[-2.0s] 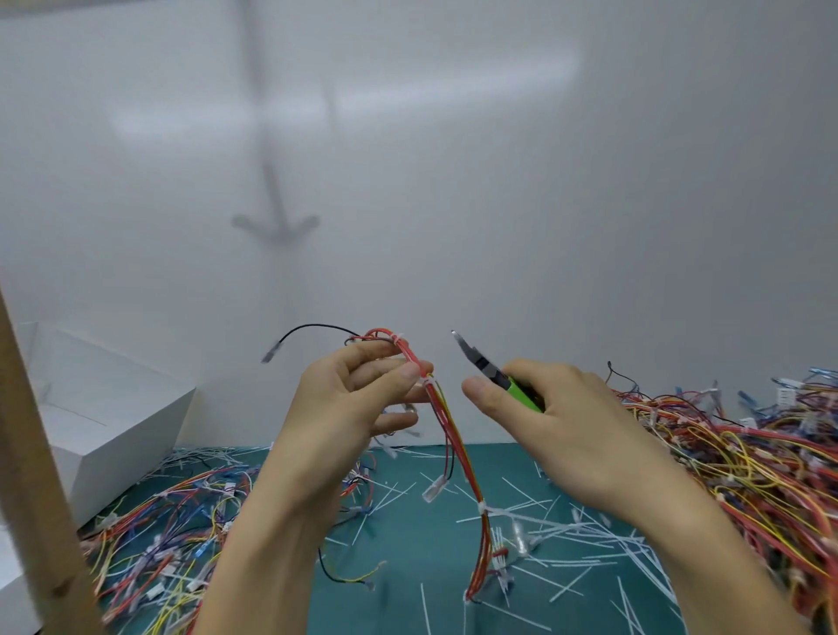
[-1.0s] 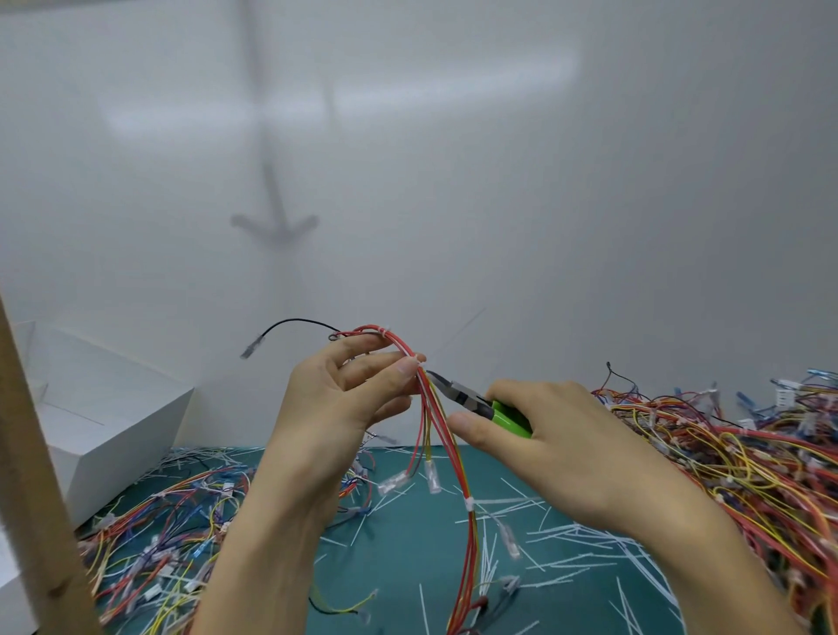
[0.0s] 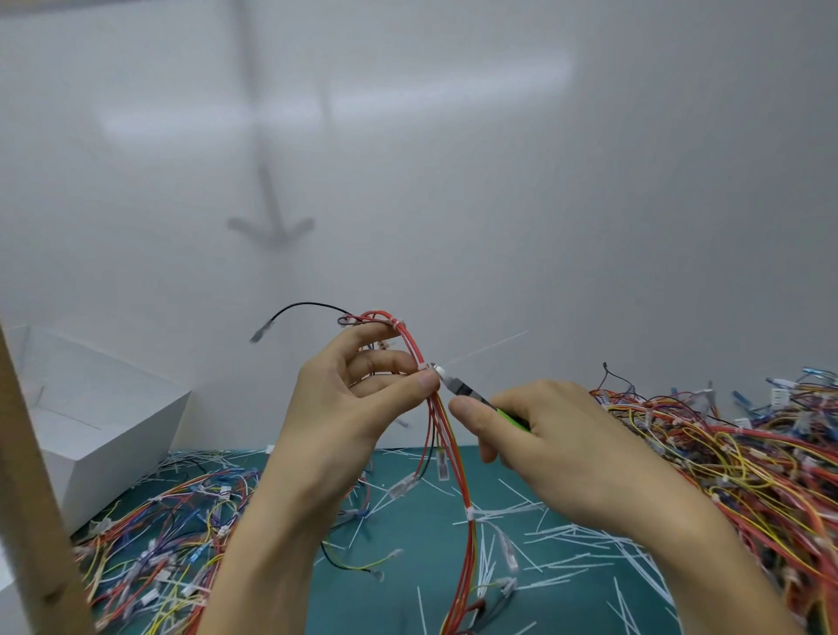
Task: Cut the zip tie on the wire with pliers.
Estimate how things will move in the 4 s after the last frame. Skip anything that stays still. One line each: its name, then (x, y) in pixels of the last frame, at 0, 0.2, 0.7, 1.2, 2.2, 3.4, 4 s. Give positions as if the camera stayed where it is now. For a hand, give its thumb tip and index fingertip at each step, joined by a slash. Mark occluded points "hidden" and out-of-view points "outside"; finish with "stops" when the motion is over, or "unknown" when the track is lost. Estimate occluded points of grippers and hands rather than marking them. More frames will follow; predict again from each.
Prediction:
green-handled cutting pliers: (492, 407) (479, 396) (505, 404) (502, 403) (480, 367) (517, 384) (554, 360)
red and yellow wire harness: (439, 408) (444, 411) (448, 410) (446, 410) (436, 407) (454, 397) (511, 402)
left hand: (438, 376)/(409, 325) (438, 380)/(411, 322) (439, 377)/(411, 321) (443, 370)/(410, 321) (438, 370)/(398, 322) (432, 360)/(413, 328) (515, 423)/(510, 397)
right hand: (458, 398)/(494, 454) (457, 395)/(490, 469) (465, 396)/(511, 445) (458, 397)/(525, 439) (464, 365)/(485, 455) (454, 408)/(468, 421) (497, 369)/(504, 383)

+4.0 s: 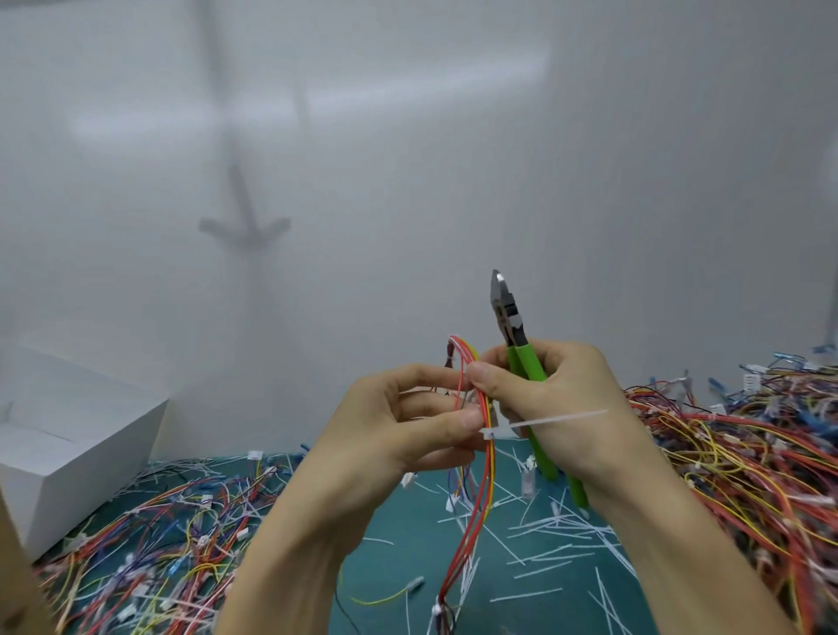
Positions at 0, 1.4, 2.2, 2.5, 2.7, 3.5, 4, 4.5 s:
green-handled cutting pliers: (524, 356) (489, 393) (487, 400) (487, 403) (487, 403) (446, 408) (510, 360) (501, 371)
red and yellow wire harness: (482, 399) (424, 406) (419, 408) (418, 410) (418, 410) (406, 397) (429, 332) (417, 357)
left hand: (484, 421)/(481, 394) (422, 383)/(421, 367) (418, 390)/(414, 366) (418, 391)/(414, 370) (417, 393)/(413, 369) (400, 373)/(377, 324) (452, 388)/(468, 388) (428, 376)/(436, 373)
right hand: (469, 366)/(476, 381) (463, 392)/(496, 419) (457, 398)/(486, 424) (456, 400)/(485, 424) (452, 398)/(487, 426) (386, 429)/(414, 431) (453, 368)/(463, 385) (449, 358)/(480, 398)

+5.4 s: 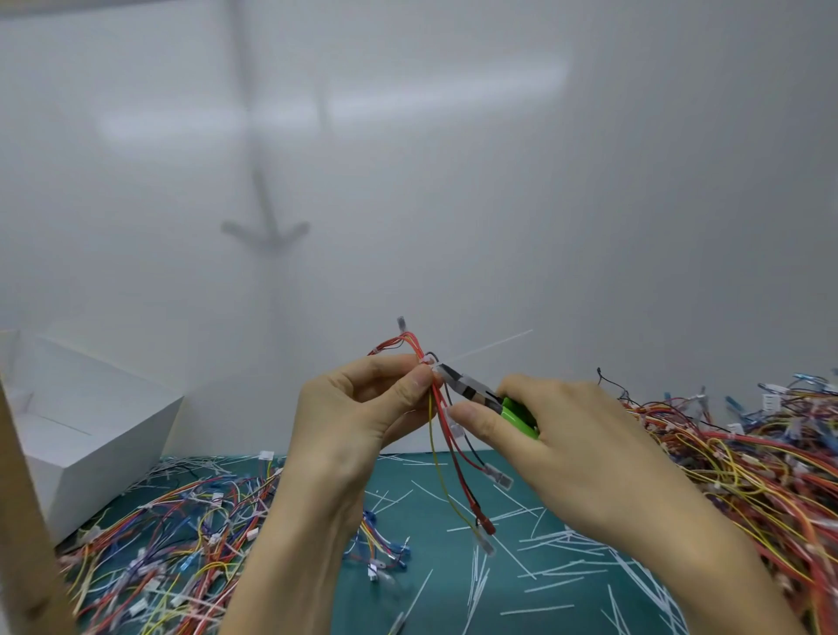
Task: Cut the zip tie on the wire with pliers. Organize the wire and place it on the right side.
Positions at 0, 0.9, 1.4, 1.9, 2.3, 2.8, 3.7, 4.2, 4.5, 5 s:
green-handled cutting pliers: (507, 408) (504, 412) (526, 414) (530, 383) (535, 380) (499, 441) (562, 544) (540, 564) stops
red and yellow wire harness: (422, 356) (427, 358) (428, 358) (435, 369) (428, 389) (392, 477) (415, 412) (465, 441) (500, 459) (506, 434)
left hand: (432, 375)/(436, 368) (440, 378)/(436, 368) (453, 401)/(449, 398) (462, 434)/(470, 445) (354, 386)/(423, 455) (393, 416)/(412, 418) (405, 380)/(420, 377) (454, 451)/(479, 456) (491, 503)/(513, 487) (409, 340)/(417, 337)
right hand: (458, 414)/(521, 441) (465, 403)/(507, 445) (485, 353)/(481, 423) (479, 387)/(489, 411) (481, 382)/(486, 391) (441, 455)/(457, 477) (485, 534)/(515, 512) (542, 317)/(474, 359) (490, 372)/(486, 350) (515, 379)/(526, 332)

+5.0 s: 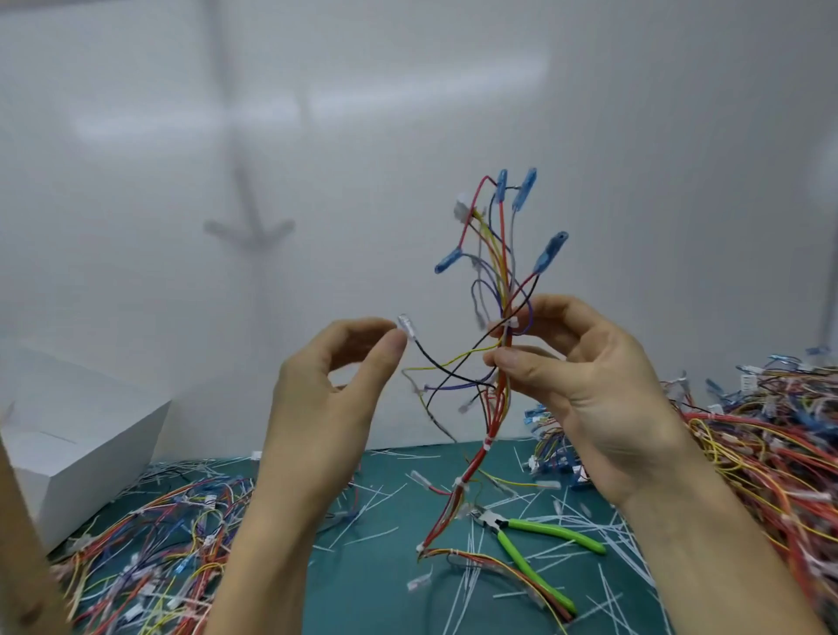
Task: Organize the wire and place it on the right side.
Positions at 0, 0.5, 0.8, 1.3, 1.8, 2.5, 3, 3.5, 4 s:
red and yellow wire harness: (495, 419) (478, 427) (493, 426) (533, 420) (528, 421) (520, 420) (535, 406) (514, 409) (449, 415)
left hand: (398, 331)/(406, 329) (442, 348)/(446, 305) (428, 336)/(458, 292) (451, 392)/(471, 393) (464, 399)/(470, 386) (446, 349)/(455, 356) (486, 448)/(465, 389) (497, 445)/(502, 449) (465, 398)/(475, 388)
right hand: (502, 366)/(511, 320) (462, 363)/(463, 332) (475, 352)/(471, 339) (547, 311)/(545, 296) (541, 318)/(528, 307) (541, 315)/(527, 305) (575, 303)/(561, 302) (554, 311)/(551, 305) (518, 334)/(507, 323)

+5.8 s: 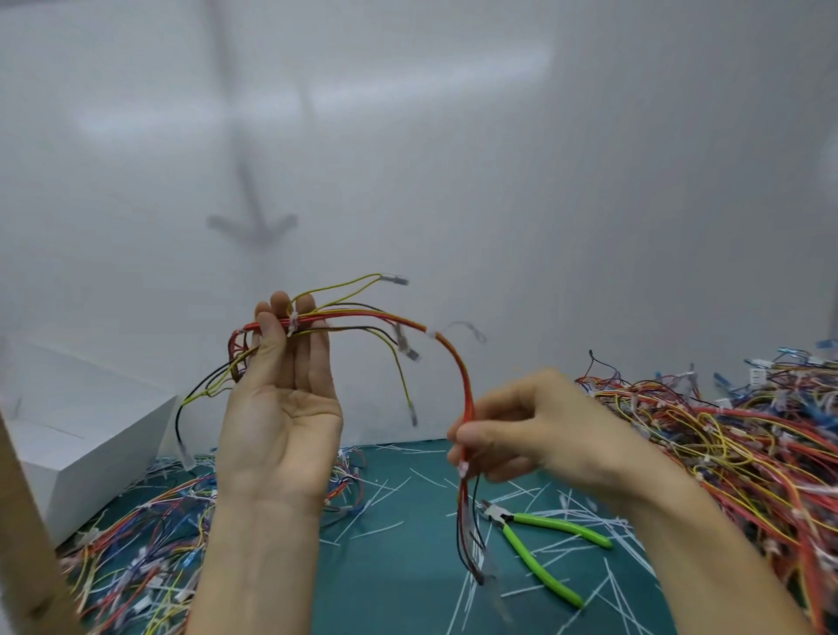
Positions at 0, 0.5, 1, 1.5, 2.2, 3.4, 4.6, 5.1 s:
red and yellow wire harness: (354, 314) (369, 295) (375, 371) (475, 410) (542, 366) (502, 391) hidden (744, 456)
right hand: (459, 434)/(452, 442) (510, 346)/(494, 340) (470, 492)/(459, 480) (485, 339)/(461, 360) (585, 297)/(568, 287) (519, 315)/(504, 302) unknown

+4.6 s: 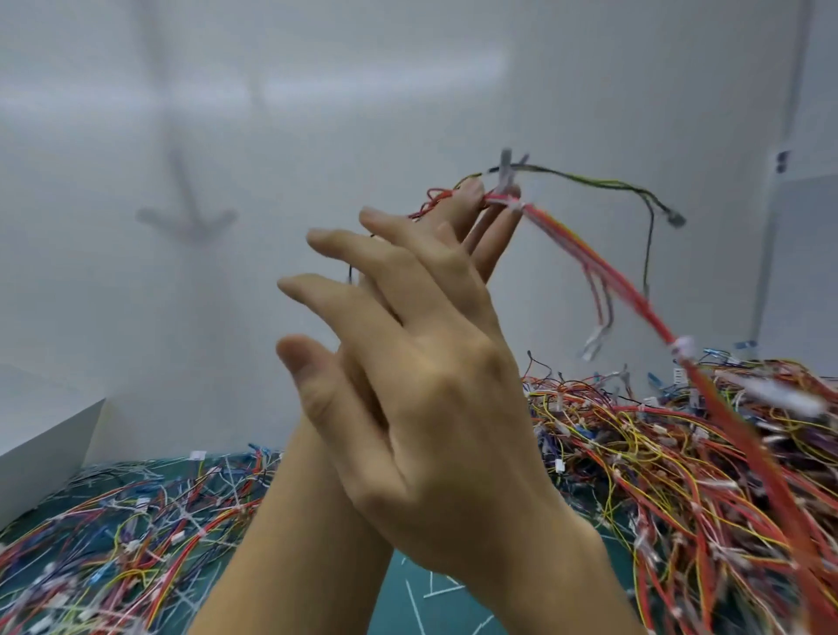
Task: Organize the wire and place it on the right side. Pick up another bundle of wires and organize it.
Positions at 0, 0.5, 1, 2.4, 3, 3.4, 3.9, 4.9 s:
multicolored wire bundle with zip ties: hidden hidden hidden (408, 465) (405, 414) (393, 417) (379, 430) (389, 428)
loose red, yellow and blue wire bundle: hidden hidden hidden (260, 561) (200, 571) (69, 606) stops

